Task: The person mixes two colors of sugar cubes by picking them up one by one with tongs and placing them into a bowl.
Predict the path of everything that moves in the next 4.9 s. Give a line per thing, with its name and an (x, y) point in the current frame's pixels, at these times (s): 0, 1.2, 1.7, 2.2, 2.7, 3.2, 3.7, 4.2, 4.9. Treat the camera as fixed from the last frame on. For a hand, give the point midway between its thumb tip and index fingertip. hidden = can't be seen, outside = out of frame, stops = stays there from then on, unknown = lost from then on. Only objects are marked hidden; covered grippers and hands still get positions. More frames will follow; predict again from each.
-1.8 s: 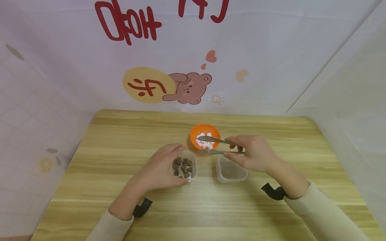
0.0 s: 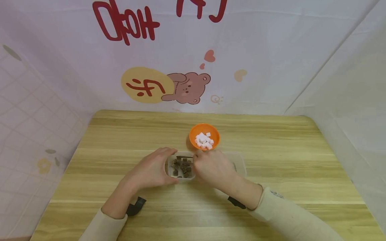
metal tongs: (191, 163) (219, 137) (217, 138) (216, 140) (211, 143) (197, 158) (188, 166) (185, 170) (211, 141)
brown sugar cube: (176, 173) (176, 173) (176, 173) (176, 173) (176, 173) (176, 173) (176, 173) (176, 172) (192, 140)
right hand: (201, 166) (224, 142) (223, 143) (221, 144) (215, 147) (207, 162) (200, 170) (200, 172) (217, 145)

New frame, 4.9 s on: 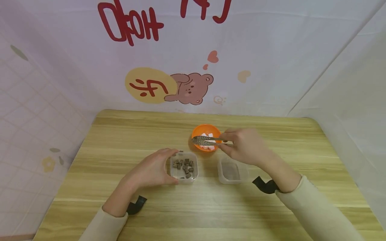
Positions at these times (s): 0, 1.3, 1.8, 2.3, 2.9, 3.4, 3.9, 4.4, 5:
metal tongs: (213, 141) (216, 140) (200, 156) (190, 163) (193, 162) (214, 139) (224, 136) (209, 152) (193, 164)
brown sugar cube: (179, 167) (179, 167) (179, 167) (179, 167) (179, 163) (195, 137) (207, 133) stops
right hand: (219, 145) (220, 143) (209, 160) (203, 169) (204, 167) (220, 142) (230, 139) (215, 155) (208, 168)

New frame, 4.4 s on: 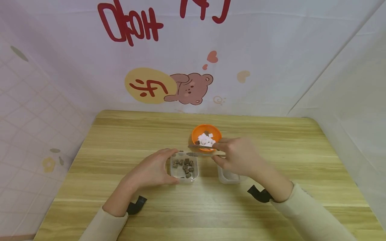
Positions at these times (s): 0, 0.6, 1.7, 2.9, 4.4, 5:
metal tongs: (209, 151) (193, 163) (190, 165) (190, 166) (186, 168) (185, 169)
right hand: (215, 155) (208, 168) (204, 165) (203, 164) (201, 166) (200, 167)

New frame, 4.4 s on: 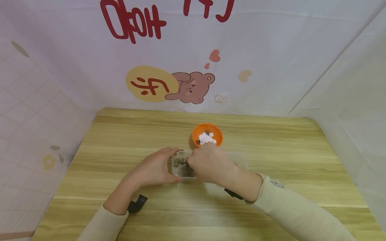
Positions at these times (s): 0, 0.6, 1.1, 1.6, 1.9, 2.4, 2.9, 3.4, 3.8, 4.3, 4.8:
metal tongs: (187, 167) (186, 168) (203, 155) (224, 132) (218, 140) (198, 160) (192, 163) (191, 164) (201, 152) (225, 135) (215, 144)
brown sugar cube: hidden (185, 169) (187, 157) (208, 131) (209, 137) stops
brown sugar cube: (176, 165) (176, 165) (176, 165) (176, 165) (176, 165) (176, 165) (176, 165) (177, 164) (182, 153) (207, 132) (205, 134)
right hand: (203, 166) (201, 166) (215, 158) (230, 136) (223, 143) (208, 165) (203, 168) (202, 168) (211, 157) (231, 138) (221, 147)

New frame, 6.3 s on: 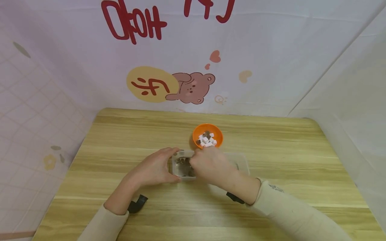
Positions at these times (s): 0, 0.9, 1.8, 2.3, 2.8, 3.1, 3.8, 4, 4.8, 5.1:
metal tongs: (188, 166) (202, 153) (218, 141) (203, 155) (202, 152) (196, 159) (195, 159) (202, 152) (217, 139) (210, 145)
brown sugar cube: (183, 162) (185, 152) hidden hidden hidden hidden (211, 143) stops
brown sugar cube: (178, 161) (178, 161) (178, 161) (178, 161) (178, 161) (178, 161) (180, 159) (183, 151) (200, 137) (201, 138)
right hand: (202, 166) (213, 158) (222, 143) (211, 159) (212, 156) (206, 164) (204, 164) (210, 156) (223, 142) (216, 146)

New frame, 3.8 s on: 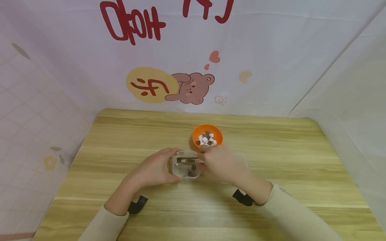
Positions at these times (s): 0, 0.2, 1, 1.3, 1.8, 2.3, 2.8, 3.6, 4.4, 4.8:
metal tongs: (195, 160) (201, 153) (217, 140) (209, 145) (200, 155) (191, 160) (192, 159) (220, 134) (216, 144) (204, 156)
brown sugar cube: (179, 160) (183, 151) (200, 138) (200, 139) stops
brown sugar cube: (189, 160) (189, 160) (189, 160) (189, 160) (189, 160) (189, 160) (188, 159) (204, 133) (212, 135) (212, 135)
right hand: (203, 165) (209, 157) (222, 142) (215, 146) (212, 157) (205, 160) (206, 160) (226, 138) (221, 145) (212, 158)

